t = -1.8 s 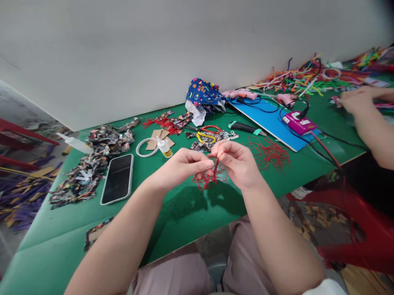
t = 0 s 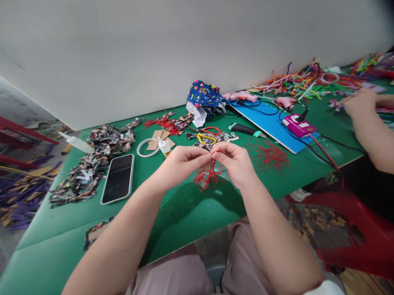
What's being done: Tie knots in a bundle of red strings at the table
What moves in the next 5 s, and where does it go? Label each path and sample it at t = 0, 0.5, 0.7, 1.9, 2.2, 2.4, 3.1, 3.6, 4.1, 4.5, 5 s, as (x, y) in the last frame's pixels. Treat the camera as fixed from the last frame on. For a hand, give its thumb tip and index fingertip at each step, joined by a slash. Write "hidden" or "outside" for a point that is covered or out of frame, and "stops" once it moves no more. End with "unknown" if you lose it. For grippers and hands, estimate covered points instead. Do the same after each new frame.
small bundle of red strings: (212, 164) (210, 171) (210, 169) (215, 161) (214, 163) (213, 164) (211, 167) (216, 160) (211, 168) (209, 170) (208, 172)
left hand: (212, 157)/(213, 164) (213, 164)/(207, 175) (213, 161)/(209, 172) (209, 153)/(211, 153) (212, 153)/(211, 161) (212, 155)/(211, 165) (214, 157)/(209, 169) (204, 143)/(205, 141) (215, 157)/(209, 130) (214, 161)/(208, 131) (213, 164)/(211, 136)
right hand: (210, 154)/(212, 154) (209, 160)/(211, 163) (209, 157)/(210, 160) (214, 149)/(213, 151) (212, 150)/(212, 152) (211, 152)/(212, 153) (209, 153)/(209, 157) (216, 146)/(215, 148) (211, 151)/(210, 154) (207, 156)/(208, 159) (205, 158)/(207, 162)

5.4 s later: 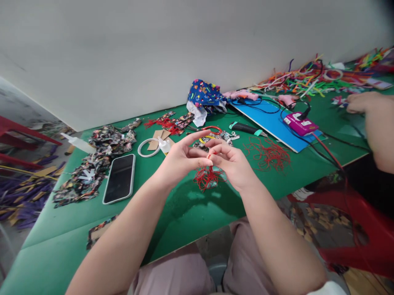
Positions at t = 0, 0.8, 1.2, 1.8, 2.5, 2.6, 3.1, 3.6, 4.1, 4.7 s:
small bundle of red strings: (207, 169) (205, 166) (206, 166) (208, 164) (212, 151) (214, 147) (218, 143) (203, 159) (204, 157) (255, 131)
left hand: (215, 163)/(211, 133) (211, 158)/(205, 127) (212, 160)/(208, 130) (214, 163)/(211, 133) (213, 157)/(212, 137) (212, 156)/(212, 139) (207, 157)/(207, 155) (212, 153)/(213, 147) (210, 151)/(212, 154) (209, 170)/(211, 166)
right hand: (207, 158)/(208, 159) (209, 158)/(206, 150) (207, 161)/(209, 155) (209, 161)/(213, 159) (217, 140)/(220, 139) (220, 135)/(223, 135) (233, 124)/(236, 123) (200, 145)/(202, 146) (208, 133)/(211, 138) (262, 110)/(261, 118)

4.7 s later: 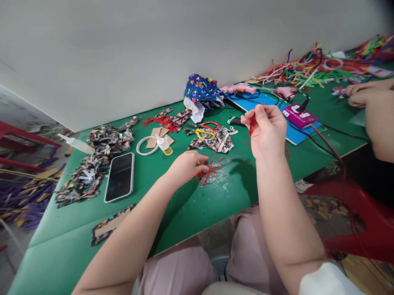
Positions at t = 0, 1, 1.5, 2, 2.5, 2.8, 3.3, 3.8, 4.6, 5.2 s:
small bundle of red strings: (252, 125) (215, 145) (201, 152) (205, 151) (211, 143) (215, 140) (216, 143) (221, 139) (204, 151) (200, 154)
left hand: (207, 166)/(209, 162) (199, 138)/(195, 141) (196, 140)/(196, 141) (203, 144)/(202, 144) (206, 145)/(203, 146) (206, 146)/(203, 147) (207, 147)/(204, 147) (189, 134)/(188, 139) (204, 141)/(202, 142) (204, 143)/(205, 147)
right hand: (258, 102)/(257, 111) (212, 133)/(217, 135) (199, 139)/(203, 141) (202, 136)/(205, 135) (213, 129)/(216, 129) (216, 127)/(220, 127) (214, 130)/(218, 127) (220, 127)/(224, 126) (202, 137)/(206, 134) (201, 139)/(204, 138)

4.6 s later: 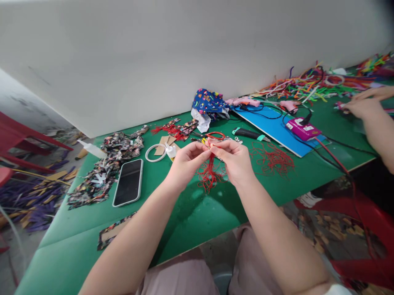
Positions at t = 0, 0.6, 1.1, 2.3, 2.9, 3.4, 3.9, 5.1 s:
small bundle of red strings: (211, 161) (208, 164) (206, 160) (212, 162) (216, 154) (214, 161) (213, 164) (212, 169)
left hand: (212, 151)/(210, 152) (212, 154)/(213, 157) (206, 148)/(206, 149) (207, 147)/(208, 149) (199, 143)/(202, 145) (209, 150)/(208, 150) (211, 155)/(210, 156) (210, 161)/(208, 164)
right hand: (210, 148)/(214, 145) (209, 149)/(212, 148) (209, 153)/(212, 150) (214, 151)/(218, 147) (219, 143)/(223, 141) (212, 149)/(214, 145) (209, 153)/(211, 151) (206, 155)/(207, 157)

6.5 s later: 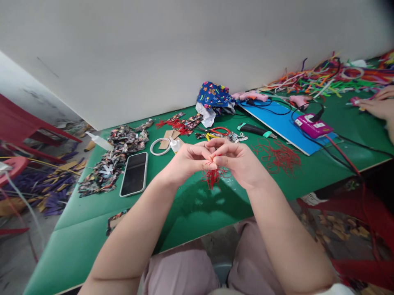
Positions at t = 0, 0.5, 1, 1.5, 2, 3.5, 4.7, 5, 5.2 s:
small bundle of red strings: (213, 168) (205, 156) (206, 168) (200, 166) (195, 158) (193, 158) (190, 162) (194, 158) (195, 158)
left hand: (219, 166)/(215, 164) (205, 158)/(207, 161) (205, 165)/(207, 167) (203, 160)/(205, 159) (198, 156)/(200, 157) (191, 156)/(197, 161) (190, 157)/(196, 159) (195, 158)/(198, 160) (197, 159)/(199, 161)
right hand: (213, 161)/(215, 156) (202, 160)/(202, 153) (202, 165)/(207, 162) (194, 156)/(202, 154) (191, 139)/(198, 140) (188, 151)/(196, 150) (186, 157)/(194, 156) (199, 148)/(198, 150) (205, 151)/(201, 151)

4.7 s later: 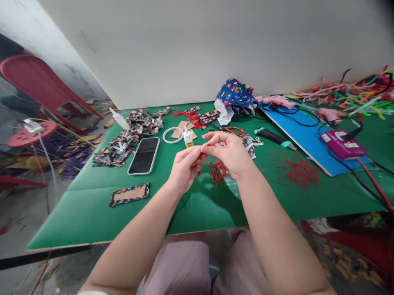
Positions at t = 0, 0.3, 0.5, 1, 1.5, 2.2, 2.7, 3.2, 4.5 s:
small bundle of red strings: (203, 153) (207, 150) (208, 150) (211, 152) (211, 153) stops
left hand: (203, 148)/(208, 152) (208, 150)/(209, 153) (209, 152)/(210, 155) (211, 154)/(212, 157) (211, 152)/(211, 155) (214, 156)/(214, 160) stops
right hand: (200, 146)/(207, 148) (215, 141)/(213, 143) (221, 145)/(215, 144) (218, 148)/(215, 145) (219, 150)/(219, 151) (216, 150)/(215, 153) (222, 149)/(217, 150) (217, 153)/(215, 156) (217, 150)/(216, 155)

